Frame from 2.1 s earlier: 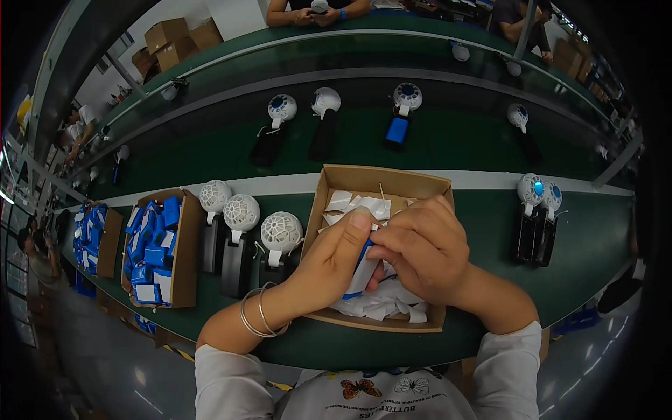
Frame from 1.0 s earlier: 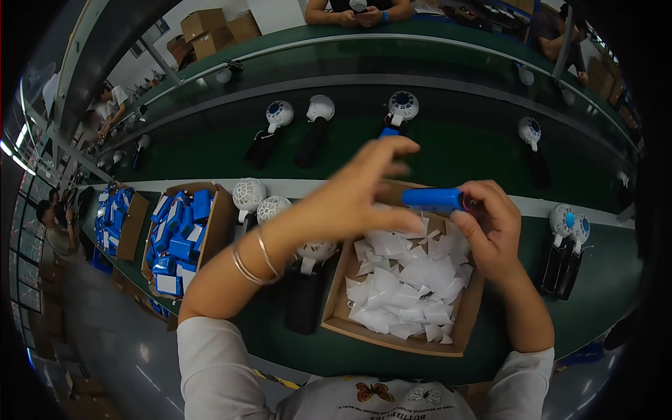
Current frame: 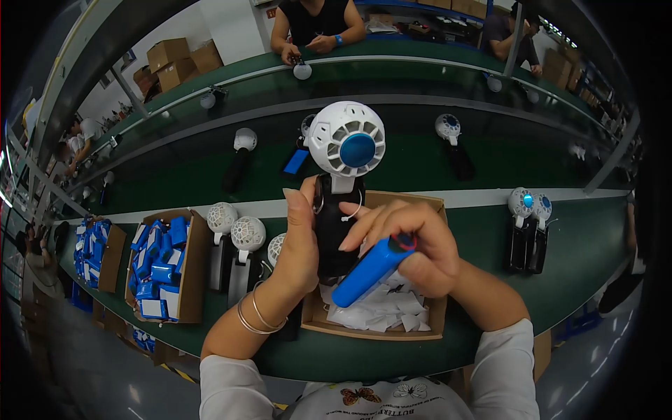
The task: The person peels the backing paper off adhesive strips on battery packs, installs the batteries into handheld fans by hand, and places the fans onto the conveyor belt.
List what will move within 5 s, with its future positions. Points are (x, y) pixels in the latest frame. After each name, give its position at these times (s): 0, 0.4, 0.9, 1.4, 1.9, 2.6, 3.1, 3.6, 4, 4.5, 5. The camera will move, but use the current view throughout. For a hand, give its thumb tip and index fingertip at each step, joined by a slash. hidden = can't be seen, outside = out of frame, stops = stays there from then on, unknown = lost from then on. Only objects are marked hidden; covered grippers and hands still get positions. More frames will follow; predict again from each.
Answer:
blue battery pack: (372, 271) (348, 242) (327, 237) (346, 146) (254, 158) stops
blue battery pack: hidden hidden hidden hidden hidden hidden hidden hidden (169, 199) (279, 393) hidden
white and black handheld fan: (343, 184) (333, 184) (305, 191) (343, 127) (260, 147) stops
white and black handheld fan: (240, 155) (240, 155) (240, 155) (240, 155) (203, 153) (285, 225) (304, 248) stops
white and black handheld fan: (454, 144) (454, 144) (454, 144) (454, 144) (373, 139) (455, 186) (488, 191) stops
cardboard box of paper scraps: (378, 273) (378, 273) (378, 273) (378, 273) (378, 273) (378, 273) (392, 261) (388, 257) (388, 262) stops
left hand: (282, 186)/(341, 179) (277, 188)/(341, 169) (258, 208)/(316, 174) (240, 158)/(227, 146) (202, 155)/(201, 161) (291, 273)/(283, 267) (211, 240)/(205, 226) (189, 204)/(170, 210) (177, 195)/(164, 196) (293, 404)/(287, 392) (314, 407)/(318, 403)
right hand: (400, 278)/(377, 238) (362, 253)/(357, 226) (328, 244)/(324, 197) (349, 144)/(356, 127) (377, 167)/(386, 173) (470, 204)/(483, 211) (439, 207)/(443, 201) (430, 191)/(432, 184) (450, 183)/(449, 160) (511, 319)/(515, 303) (458, 389)/(460, 385)

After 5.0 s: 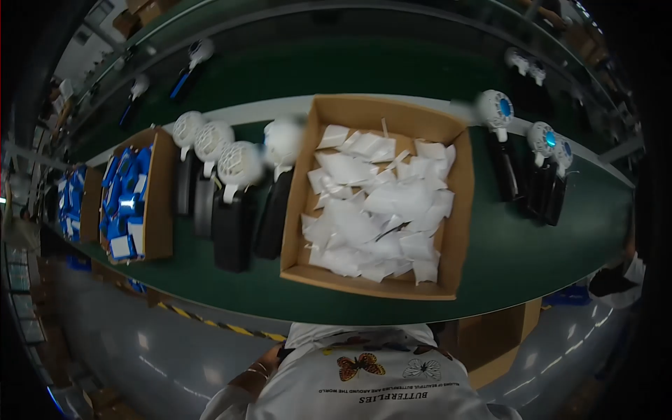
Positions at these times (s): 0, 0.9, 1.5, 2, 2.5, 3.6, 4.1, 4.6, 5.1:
blue battery pack: hidden hidden (254, 329) (351, 231) (362, 202) (424, 85) (433, 153) (428, 92) (489, 120)
white backing paper: hidden hidden hidden (355, 225) (364, 214) hidden hidden hidden hidden
left hand: (297, 351)/(301, 346) (276, 361)/(280, 363) (256, 343)/(249, 325) (314, 134)/(393, 174) (361, 140)/(391, 181) (338, 20)/(433, 75) (382, 73)/(443, 136) (354, 46)/(428, 78) (435, 68)/(482, 106)
right hand: (441, 347)/(444, 343) (432, 334)/(434, 330) (444, 375)/(444, 369) (414, 209)/(422, 187) (369, 182)/(386, 165) (480, 116)/(495, 82) (457, 160)/(477, 149) (465, 192)/(462, 182) (502, 157)/(501, 150)

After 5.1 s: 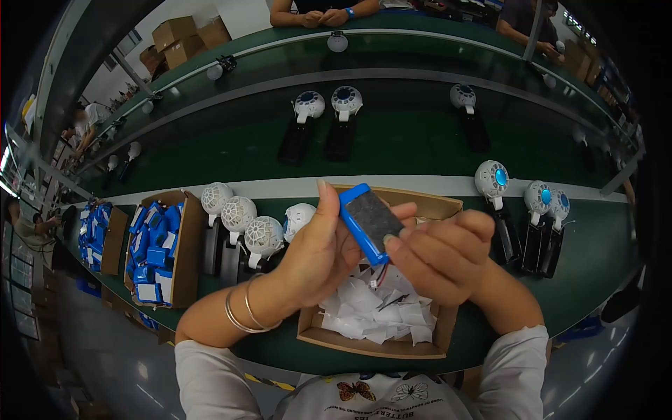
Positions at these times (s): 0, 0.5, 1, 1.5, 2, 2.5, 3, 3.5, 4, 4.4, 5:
blue battery pack: (371, 223) (545, 135) (357, 228) (390, 208) (456, 131) (354, 117) stops
blue battery pack: hidden hidden hidden hidden hidden (199, 195) (208, 207) (223, 227) (402, 285) (424, 270) (402, 229)
white and black handheld fan: (301, 123) (285, 117) (324, 151) (377, 156) (455, 114) (360, 101) stops
white and black handheld fan: (343, 120) (343, 120) (343, 120) (343, 120) (343, 120) (343, 120) (249, 130) (260, 180) (303, 263) stops
white and black handheld fan: (468, 113) (468, 113) (468, 113) (468, 113) (468, 113) (405, 108) (496, 180) (490, 209) (496, 211) stops
white backing paper: hidden hidden hidden hidden hidden hidden hidden hidden (395, 285) (420, 282) hidden
left hand: (318, 176)/(388, 199) (301, 136)/(284, 134) (247, 169)/(315, 135) (354, 167)/(356, 143) (212, 215)/(214, 196) (204, 197)/(196, 192) (246, 160)/(228, 154) (254, 237)/(225, 217) (372, 228)/(408, 274) (410, 229)/(431, 258) (342, 189)/(392, 206)
right hand: (402, 253)/(392, 250) (466, 192)/(471, 162) (363, 221)/(358, 210) (376, 201)/(380, 135) (454, 123)/(452, 103) (411, 151)/(408, 142) (517, 243)/(518, 235) (492, 271)/(496, 255) (453, 286)/(461, 266) (428, 267)/(433, 259) (436, 294)/(435, 272)

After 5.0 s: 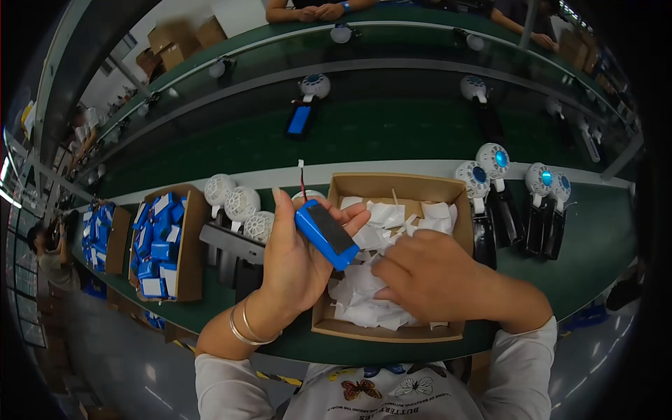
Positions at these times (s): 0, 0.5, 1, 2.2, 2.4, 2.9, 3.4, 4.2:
blue battery pack: (327, 234) (594, 98) (556, 129) (255, 235) (258, 234) (387, 104) (332, 106) (332, 106)
blue battery pack: hidden hidden hidden hidden hidden hidden (147, 206) (327, 218)
white and black handheld fan: (480, 102) (480, 102) (419, 70) (226, 169) (221, 172) (376, 86) (335, 86) (335, 86)
white backing paper: hidden hidden hidden hidden hidden hidden (152, 210) (328, 232)
left hand: (272, 191)/(326, 207) (481, 106)/(447, 117) (454, 116)/(420, 80) (168, 185)/(241, 150) (165, 191)/(236, 145) (175, 197)/(169, 190) (134, 197)/(155, 190) (290, 181)/(341, 190)
right hand: (388, 302)/(383, 278) (608, 129)/(609, 92) (556, 147)/(549, 111) (277, 251)/(255, 208) (276, 225)/(261, 183) (379, 97)/(386, 79) (322, 179)/(321, 156) (350, 245)/(355, 216)

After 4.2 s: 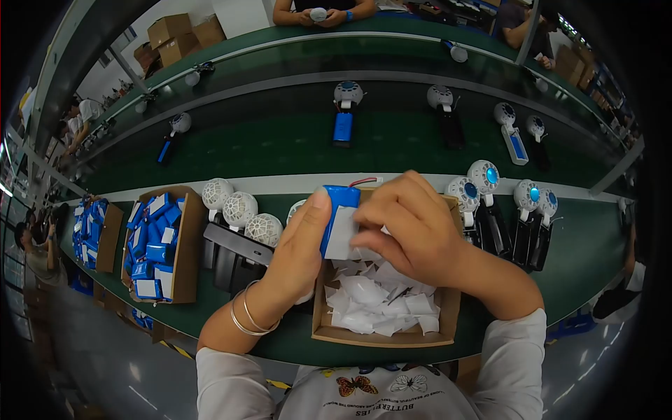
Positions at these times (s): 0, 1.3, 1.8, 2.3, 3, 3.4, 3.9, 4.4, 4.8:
blue battery pack: (339, 222) (550, 149) (341, 219) (303, 212) (289, 234) (275, 225) (277, 222) (274, 222) (308, 195)
handheld fan with grey center: (445, 112) (400, 106) (331, 164) (296, 155) (278, 152) (264, 148) (249, 155) (242, 152) (293, 147)
left hand: (310, 187)/(351, 198) (415, 122)/(391, 114) (257, 173)/(333, 160) (225, 181)/(303, 147) (195, 188)/(280, 147) (189, 179)/(265, 142) (180, 190)/(256, 143) (217, 258)/(242, 135) (327, 223)/(270, 132)
right hand: (359, 246)/(367, 220) (576, 162)/(584, 138) (338, 240)/(354, 197) (303, 226)/(315, 187) (271, 238)/(287, 207) (275, 236)/(264, 207) (273, 225)/(259, 190) (248, 229)/(264, 142) (279, 203)/(288, 152)

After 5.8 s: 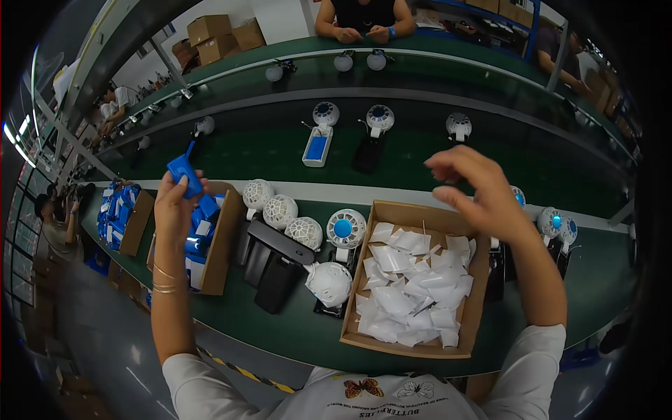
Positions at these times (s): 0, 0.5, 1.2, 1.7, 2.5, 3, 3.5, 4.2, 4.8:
blue battery pack: (185, 176) (429, 264) (429, 212) (532, 183) (527, 210) (492, 212) (481, 157) (509, 155) (509, 155)
blue battery pack: hidden hidden hidden hidden hidden hidden hidden (474, 228) (473, 196)
white and black handheld fan: (375, 134) (375, 134) (375, 134) (375, 134) (491, 166) (506, 181) (478, 140) (506, 142) (506, 142)
left hand: (180, 174)/(189, 168) (424, 226)/(442, 250) (403, 182)/(436, 203) (407, 151)/(386, 132) (454, 145)/(467, 145) (477, 184)/(478, 154) (280, 232)/(291, 203) (462, 192)/(486, 218) (457, 166)/(482, 184)
right hand: (440, 195)/(435, 169) (434, 248)/(442, 235) (467, 284)/(469, 268) (536, 193)/(537, 175) (512, 225)/(531, 214) (470, 219)/(489, 179) (479, 150)/(482, 129) (489, 220)/(497, 209) (485, 264)/(488, 249)

